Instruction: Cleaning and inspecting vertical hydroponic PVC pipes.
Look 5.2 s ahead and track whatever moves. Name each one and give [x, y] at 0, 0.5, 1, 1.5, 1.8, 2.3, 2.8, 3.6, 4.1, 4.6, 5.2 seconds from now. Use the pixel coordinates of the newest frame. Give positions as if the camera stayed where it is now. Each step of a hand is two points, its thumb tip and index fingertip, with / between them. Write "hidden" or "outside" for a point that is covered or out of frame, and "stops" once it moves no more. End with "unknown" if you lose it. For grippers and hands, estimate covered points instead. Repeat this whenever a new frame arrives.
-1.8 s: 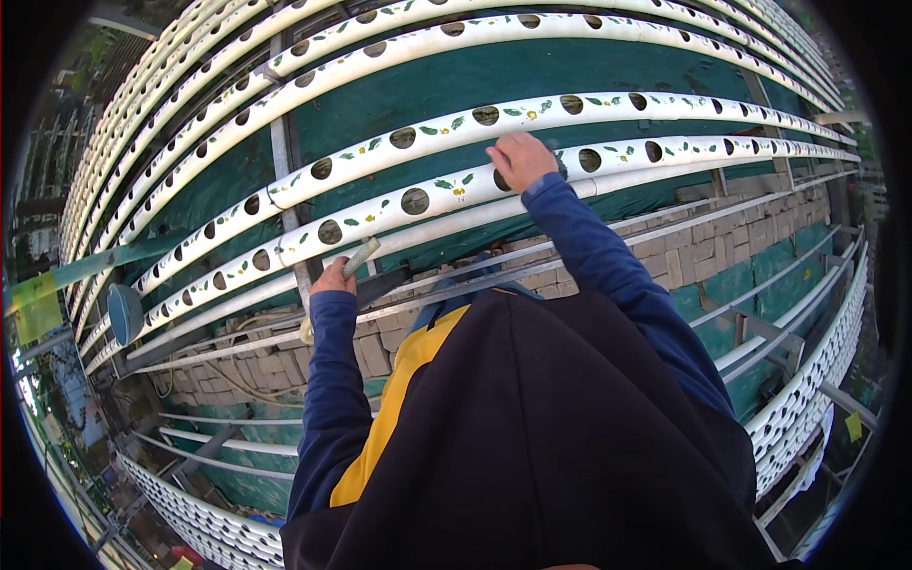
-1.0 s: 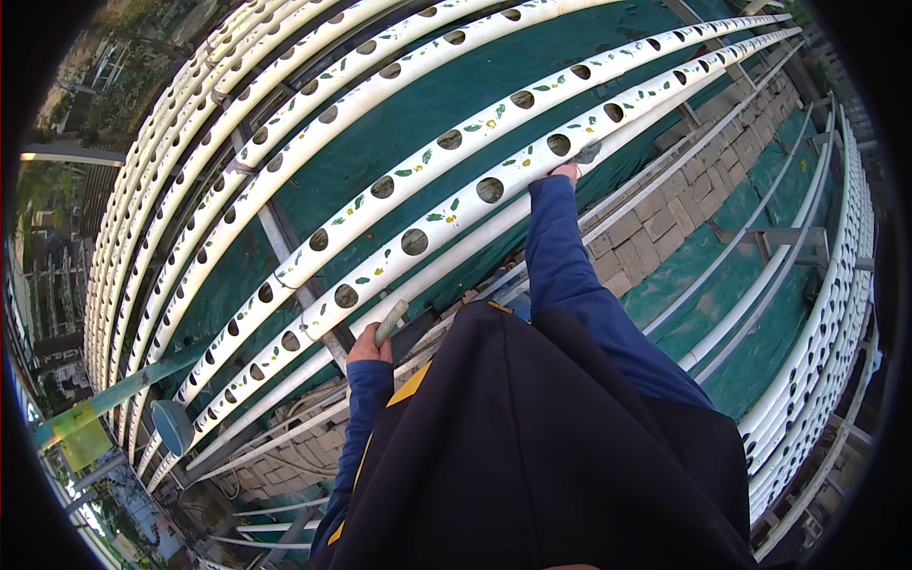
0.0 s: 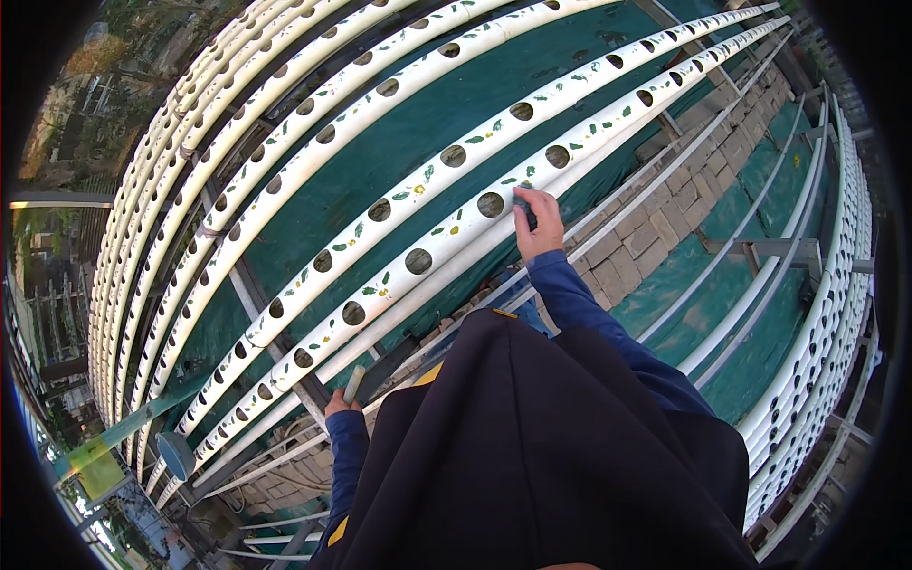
pale yellow water hose: [353, 383] [395, 361] [408, 355] [411, 361] [410, 349] [415, 334] [420, 328] [429, 318] hidden hidden [622, 138]
blue-gray scrubbing cloth: [523, 199] [507, 196] [492, 193] [587, 118] [604, 131] [623, 113] [641, 96] [543, 138] [601, 111] [656, 89] [632, 92]
left hand: [355, 397]/[347, 388] [394, 371]/[386, 362] [406, 367]/[400, 358] [413, 371]/[402, 361] [414, 360]/[402, 349] [418, 348]/[407, 340] [430, 353]/[419, 347] [439, 327]/[423, 325] [448, 306]/[434, 304] [463, 286]/[450, 280] [618, 149]/[613, 118]
right hand: [519, 211]/[517, 194] [462, 195]/[468, 187] [486, 206]/[481, 195] [580, 114]/[585, 115] [590, 96]/[597, 103] [590, 94]/[596, 102] [629, 101]/[632, 100] [568, 143]/[551, 136] [567, 159]/[558, 155] [655, 103]/[658, 94] [638, 82]/[634, 83]

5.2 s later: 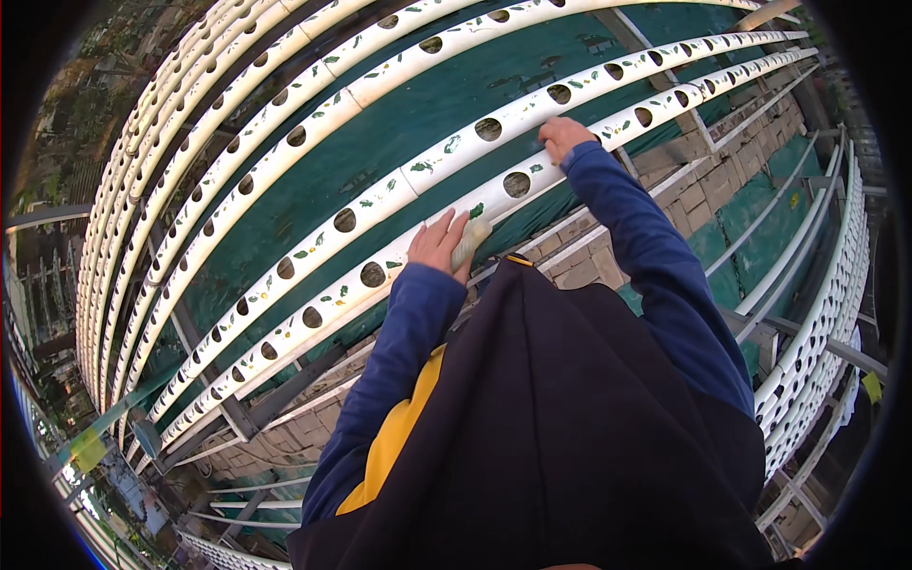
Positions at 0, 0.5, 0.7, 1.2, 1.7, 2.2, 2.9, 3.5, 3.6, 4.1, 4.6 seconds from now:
pale yellow water hose: [470, 242] [486, 213] [482, 214] [480, 214] [477, 221] [509, 216] [551, 211] [544, 211] [545, 211] [540, 214] [555, 211]
blue-gray scrubbing cloth: [514, 167] [488, 170] [478, 171] [577, 171] [595, 106] [604, 150] [610, 113] [658, 111] [657, 116] [674, 113] hidden
left hand: [464, 255]/[460, 218] [483, 227]/[471, 186] [481, 229]/[466, 185] [479, 233]/[465, 185] [476, 238]/[457, 192] unknown
right hand: [543, 141]/[539, 141] [555, 129]/[554, 132] [497, 178]/[494, 172] [569, 168]/[568, 161] [620, 124]/[599, 106] [596, 151]/[603, 147] [608, 117]/[613, 114] [651, 115]/[658, 114] [667, 116]/[662, 114] [670, 112]/[675, 116] [610, 44]/[610, 46]

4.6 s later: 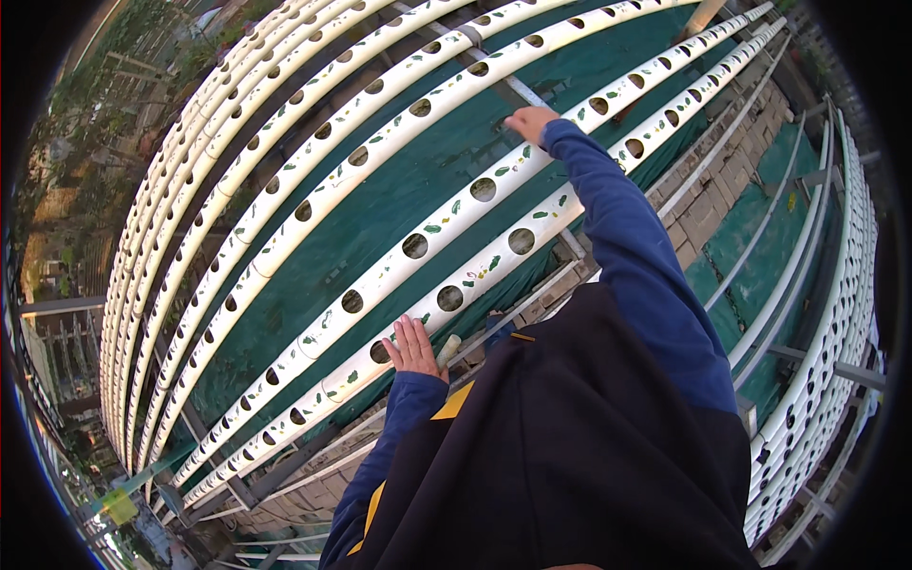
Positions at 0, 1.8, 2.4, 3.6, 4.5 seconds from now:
pale yellow water hose: [449, 349] [460, 344] [459, 341] [450, 354] [386, 387]
blue-gray scrubbing cloth: hidden hidden [430, 213] [366, 285] hidden
left hand: [443, 363]/[411, 322] [463, 346]/[421, 320] [448, 351]/[427, 314] [433, 349]/[409, 327] [392, 393]/[338, 380]
right hand: [509, 129]/[514, 128] [493, 195]/[499, 195] [451, 231]/[443, 203] [402, 280]/[374, 293] [339, 286]/[347, 281]

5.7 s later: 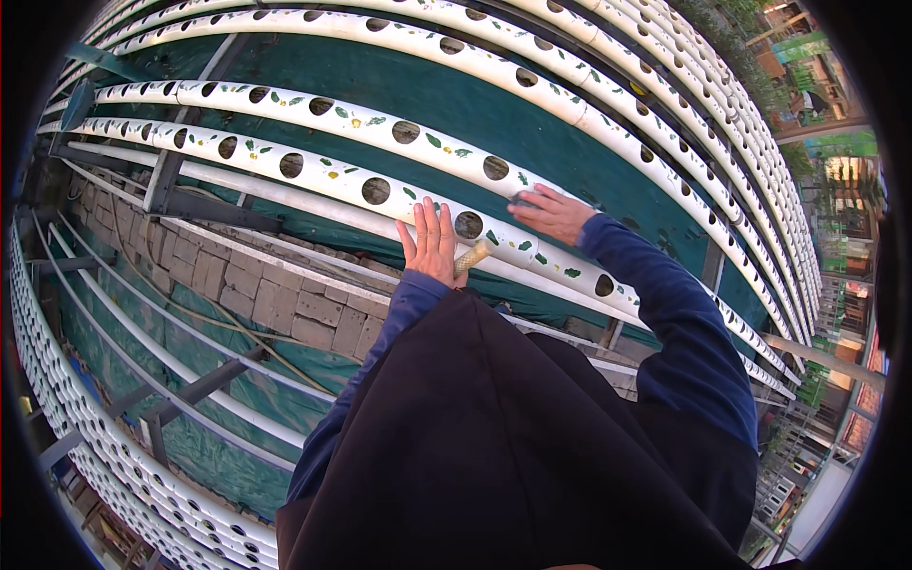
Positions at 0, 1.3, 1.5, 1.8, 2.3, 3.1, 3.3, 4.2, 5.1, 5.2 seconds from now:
pale yellow water hose: [472, 256] [401, 195] [401, 193] [396, 196] [300, 209] [194, 200] [137, 220] [214, 127] hidden [74, 127]
blue-gray scrubbing cloth: [522, 199] [443, 140] [430, 131] [453, 176] [321, 123] hidden hidden hidden [236, 85] [265, 70]
left hand: [461, 268]/[441, 206] [388, 217]/[370, 166] [390, 215]/[373, 163] [387, 215]/[371, 163] [300, 223]/[275, 162] [201, 210]/[176, 163] [149, 229]/[122, 185] [210, 148]/[198, 111] unknown
right hand: [541, 220]/[516, 211] [457, 150]/[456, 157] [447, 146]/[440, 133] [475, 194]/[452, 188] [353, 141]/[331, 139] [330, 95]/[331, 122] [326, 89]/[326, 118] [288, 132]/[274, 128] [244, 82]/[238, 80] [267, 73]/[266, 70]

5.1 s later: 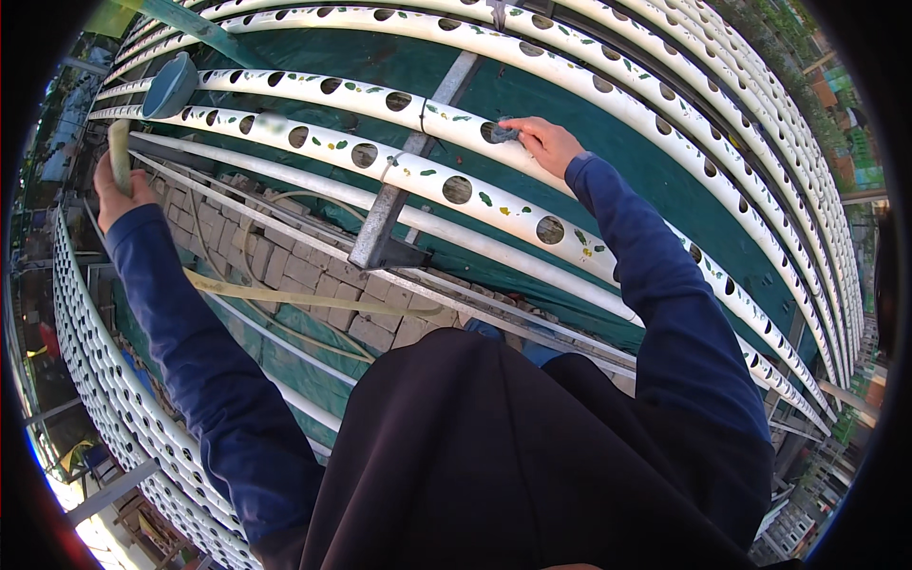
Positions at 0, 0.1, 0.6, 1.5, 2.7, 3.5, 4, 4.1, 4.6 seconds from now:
pale yellow water hose: [120, 154] [208, 118] [385, 125] [404, 123] [269, 210] [267, 172] [267, 161] [237, 159] [91, 197]
blue-gray scrubbing cloth: [504, 134] [528, 123] [479, 166] [420, 108] hidden [387, 113] [393, 111] stops
left hand: [136, 178]/[117, 152] [205, 146]/[188, 111] [375, 146]/[373, 121] [381, 144]/[382, 130] [266, 233]/[257, 213] [262, 192]/[256, 171] [260, 180]/[257, 156] [233, 177]/[228, 153] [92, 221]/[83, 196]
right hand: [521, 136]/[506, 128] [536, 129]/[526, 122] [478, 126]/[471, 151] [450, 129]/[421, 118] [387, 120]/[358, 116] [389, 123]/[381, 118] [401, 118]/[385, 117] [405, 118]/[387, 116] [400, 112]/[390, 113]

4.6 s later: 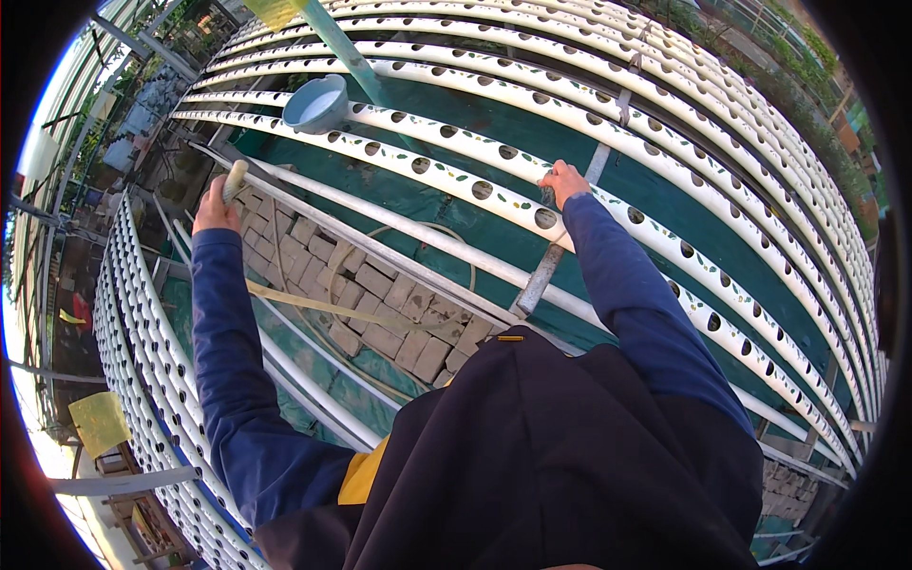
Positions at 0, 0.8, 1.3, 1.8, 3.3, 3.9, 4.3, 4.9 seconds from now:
pale yellow water hose: [232, 181] [420, 191] [487, 219] [531, 188] hidden [528, 187] [521, 186] [509, 179]
blue-gray scrubbing cloth: [549, 185] [547, 188] [552, 185] [647, 175] [469, 86] hidden hidden hidden
left hand: [226, 207]/[224, 176] [397, 205]/[415, 177] [462, 222]/[481, 191] [513, 198]/[524, 169] [528, 217]/[533, 195] [516, 201]/[523, 173] [513, 197]/[518, 173] [506, 188]/[513, 165]
right hand: [552, 188]/[543, 187] [557, 194]/[541, 190] [565, 190]/[551, 181] [661, 164]/[651, 158] [481, 63]/[474, 67] [584, 111]/[588, 111] [600, 123]/[604, 122] [623, 142]/[620, 137]

